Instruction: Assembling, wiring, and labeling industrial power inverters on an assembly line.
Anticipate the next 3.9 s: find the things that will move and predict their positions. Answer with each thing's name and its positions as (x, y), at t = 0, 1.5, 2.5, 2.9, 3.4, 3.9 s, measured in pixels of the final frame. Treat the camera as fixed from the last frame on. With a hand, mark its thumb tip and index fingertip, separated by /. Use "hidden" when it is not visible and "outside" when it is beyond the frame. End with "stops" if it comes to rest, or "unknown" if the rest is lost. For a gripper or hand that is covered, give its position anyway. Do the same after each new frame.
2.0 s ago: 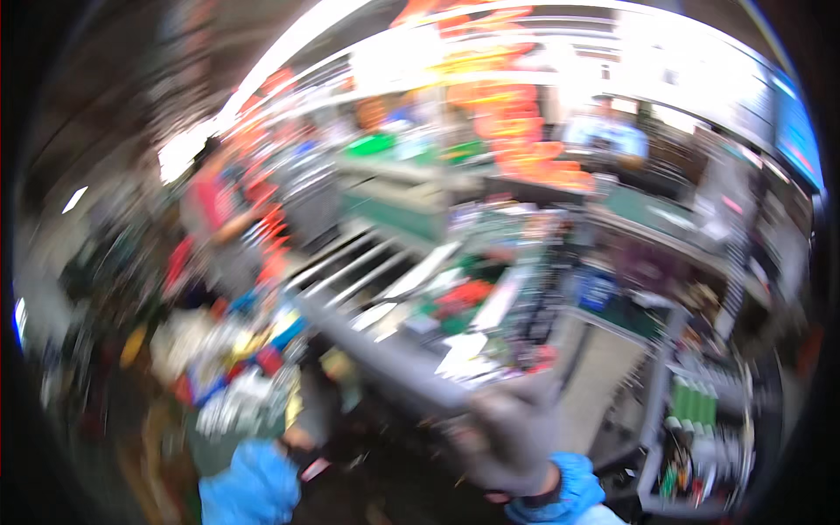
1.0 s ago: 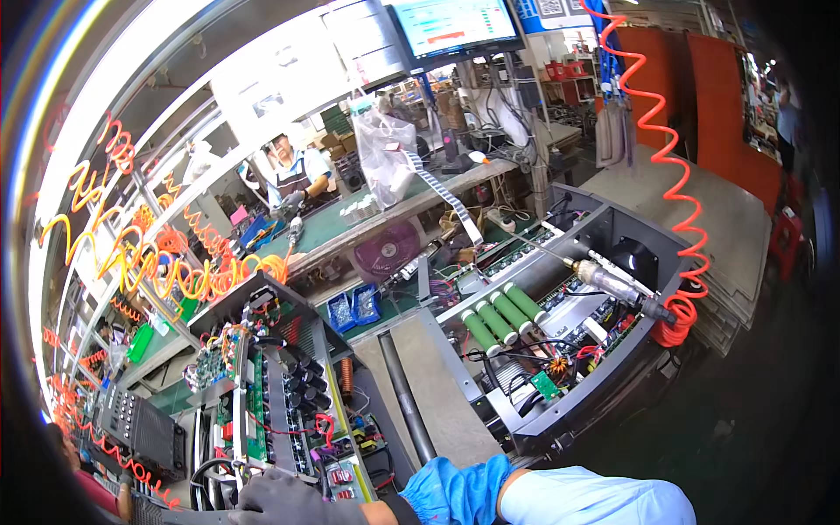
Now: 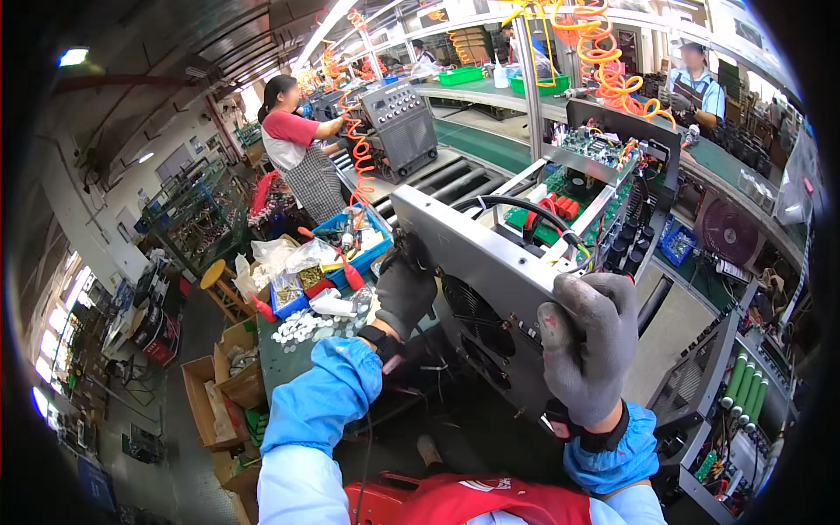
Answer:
open gray inverter chassis with fan panel: (538, 249) (564, 224) (584, 260) (627, 283) stops
black-handled pliers: hidden hidden (293, 312) (313, 268) (325, 248) (325, 248)
left hand: (429, 269)/(417, 258) (463, 258)/(462, 253) (285, 317)/(295, 317) (312, 260)/(317, 261) (336, 315)/(343, 315) (342, 345)/(347, 341)
right hand: (548, 314)/(565, 283) (517, 314)/(538, 295) (619, 323)/(637, 289) (436, 343)/(486, 318) (365, 321)/(386, 320) (382, 320)/(390, 324)

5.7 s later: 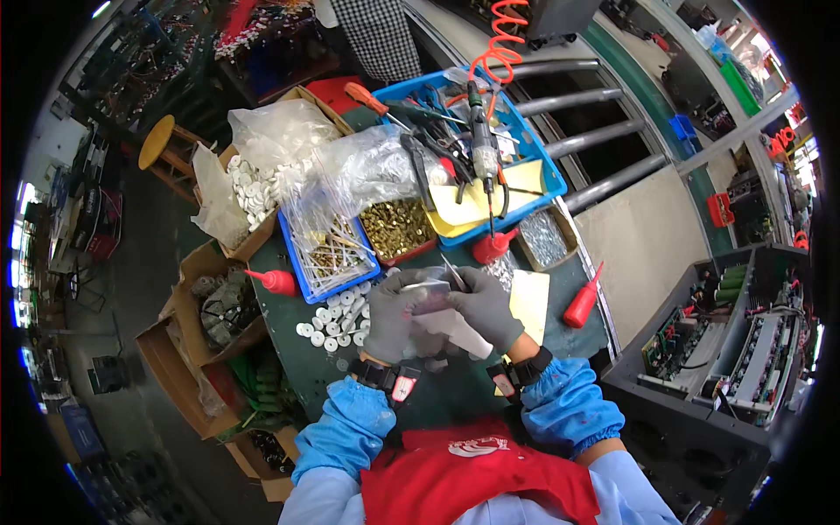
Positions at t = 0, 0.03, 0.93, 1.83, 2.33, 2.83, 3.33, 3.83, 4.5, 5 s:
open gray inverter chassis with fan panel: (715, 361) (715, 361) (715, 361) (715, 361) (715, 361) (733, 346) (736, 362) (742, 374) (749, 392) (749, 392)
metal tweezers: (454, 273) (455, 273) (457, 287) (698, 473) (704, 523) (725, 504) (725, 505) (724, 506) hidden hidden
roll of silver labels: (432, 304) (432, 303) (430, 285) (426, 279) stops
large silver specification label: hidden hidden (429, 292) (661, 482) (703, 511) (736, 489) stops
left hand: (425, 293)/(428, 277) (425, 292)/(427, 276) (396, 266)/(427, 268) (627, 472)/(630, 434) (696, 499)/(695, 491) (733, 471)/(728, 472) (736, 470)/(729, 472) (737, 467)/(731, 467) (707, 508)/(721, 497) (674, 514)/(670, 513)
right hand: (447, 297)/(441, 274) (448, 297)/(443, 274) (453, 293)/(452, 280) (674, 480)/(677, 470) (702, 513)/(717, 505) unknown

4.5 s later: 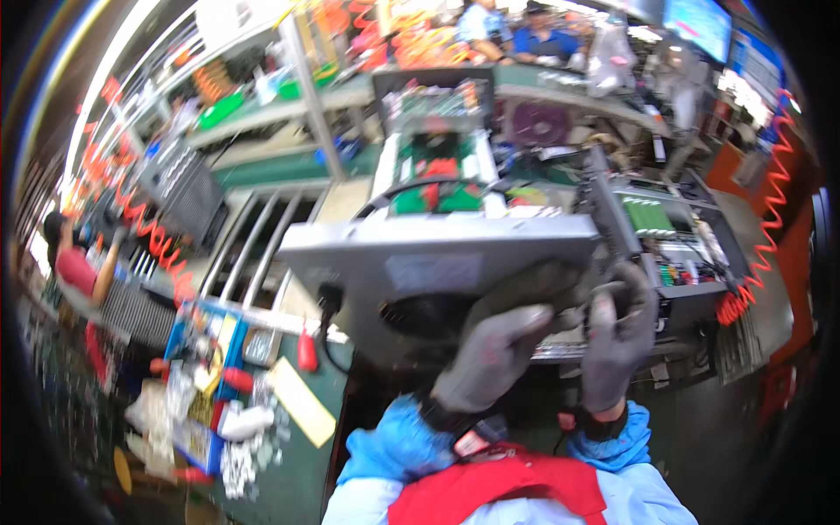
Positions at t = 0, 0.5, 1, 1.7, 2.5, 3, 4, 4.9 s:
open gray inverter chassis with fan panel: (440, 217) (440, 217) (431, 211) (431, 218) (427, 213) (426, 214) (429, 211) (416, 210)
metal tweezers: (601, 354) (652, 394) hidden hidden hidden hidden hidden hidden
left hand: (535, 317)/(549, 275) (558, 359)/(568, 359) (588, 253)/(598, 220) (592, 225)/(574, 205) (596, 229)/(570, 201) (594, 230)/(568, 199) (593, 235)/(567, 202) (574, 241)/(572, 219)
right hand: (599, 301)/(621, 269) (670, 362)/(605, 385) (714, 436)/(698, 457) (683, 457)/(677, 456) (681, 453)/(674, 441) (680, 448)/(665, 457) (683, 454)/(663, 471) (690, 467)/(673, 475)

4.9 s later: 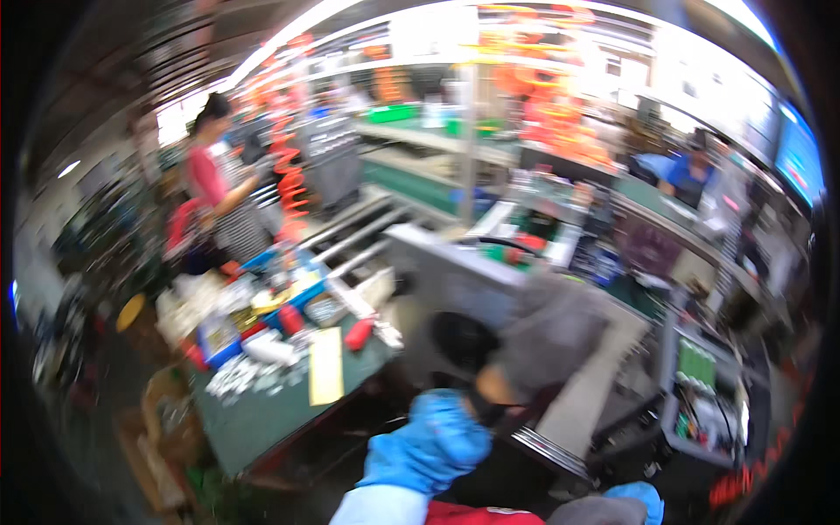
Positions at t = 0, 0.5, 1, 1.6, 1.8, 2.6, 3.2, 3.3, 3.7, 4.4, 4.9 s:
open gray inverter chassis with fan panel: (505, 269) (548, 259) stops
metal tweezers: hidden (733, 445) (762, 427) (780, 358) (768, 332) (742, 311) (741, 310) (740, 311) (749, 333) hidden hidden
long strip of barcode stickers: hidden (769, 289) (727, 255) (723, 251) (729, 258) stops
small barcode sticker: hidden hidden hidden hidden hidden hidden (736, 297) (735, 297) (752, 321) (753, 336) (754, 344)
left hand: (593, 327)/(598, 308) (723, 346)/(726, 323) (719, 296)/(714, 276) (716, 291)/(715, 292) (723, 295)/(723, 297) (733, 306)/(734, 298) (736, 304)/(737, 296) (735, 305)/(736, 297) (733, 322)/(727, 315) (723, 336)/(717, 323) (722, 350)/(711, 341)
right hand: outside (724, 444)/(706, 449) (766, 433)/(751, 431) (782, 368)/(773, 367) (768, 342)/(762, 338) (746, 318)/(739, 320) (743, 318)/(737, 316) (743, 319)/(737, 316) (748, 336)/(745, 336) (753, 350)/(751, 348) (749, 348)/(743, 350)

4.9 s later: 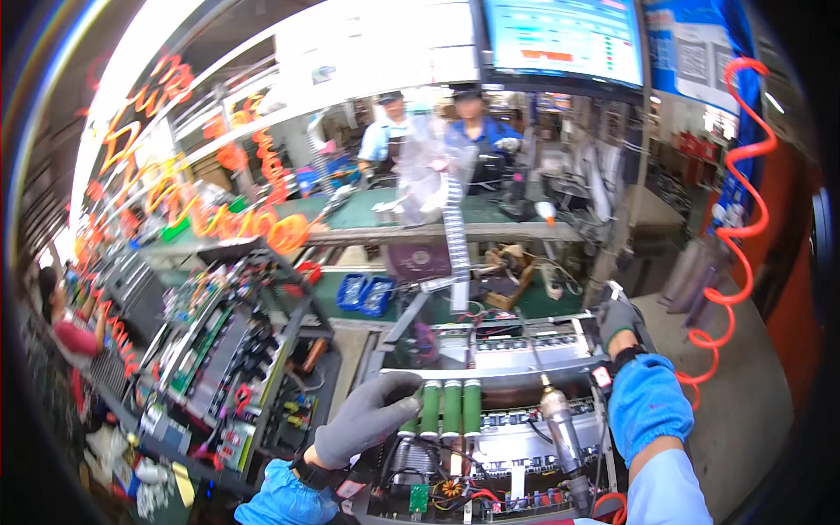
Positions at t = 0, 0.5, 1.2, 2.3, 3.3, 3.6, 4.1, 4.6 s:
open gray inverter chassis with fan panel: (230, 367) (230, 367) (192, 386) (172, 374) (196, 373) (182, 372) (160, 395) (158, 390)
metal tweezers: hidden hidden hidden (161, 468) hidden hidden (187, 466) (194, 459)
small barcode sticker: (613, 286) hidden hidden (170, 468) hidden hidden (195, 449) (200, 441)
left hand: (418, 404)/(418, 384) (133, 422)/(124, 397) (129, 394)/(134, 397) (124, 405)/(128, 403) (156, 421)/(154, 395) (146, 425)/(145, 401) (124, 417)/(118, 397) (140, 432)/(128, 410)
right hand: (606, 295)/(599, 301) (594, 284)/(591, 287) (367, 488)/(379, 461) (168, 482)/(158, 461) (180, 469)/(188, 458) (187, 472)/(196, 461) (191, 483)/(187, 464) (202, 479)/(191, 461)

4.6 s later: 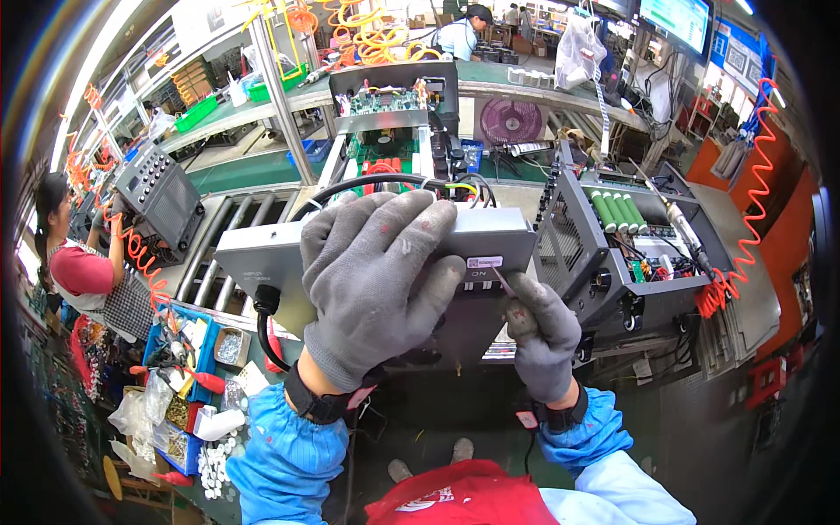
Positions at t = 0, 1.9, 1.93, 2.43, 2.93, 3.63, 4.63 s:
open gray inverter chassis with fan panel: (383, 210) (344, 312) (344, 312) (362, 281) (444, 192) (387, 143) (451, 182)
small barcode sticker: (484, 261) (467, 273) (467, 273) hidden hidden hidden hidden
left hand: (450, 259)/(445, 212) (254, 448)/(246, 450) (252, 443)/(243, 445) (322, 341)/(324, 326) (447, 349)/(430, 333) (337, 118)/(335, 112) (250, 206)/(243, 190)
right hand: (514, 312)/(511, 282) (463, 306)/(461, 269) (495, 272)/(499, 232) (467, 174)/(478, 184) (605, 120)/(593, 128) (456, 263)/(521, 202) (588, 278)/(636, 261)

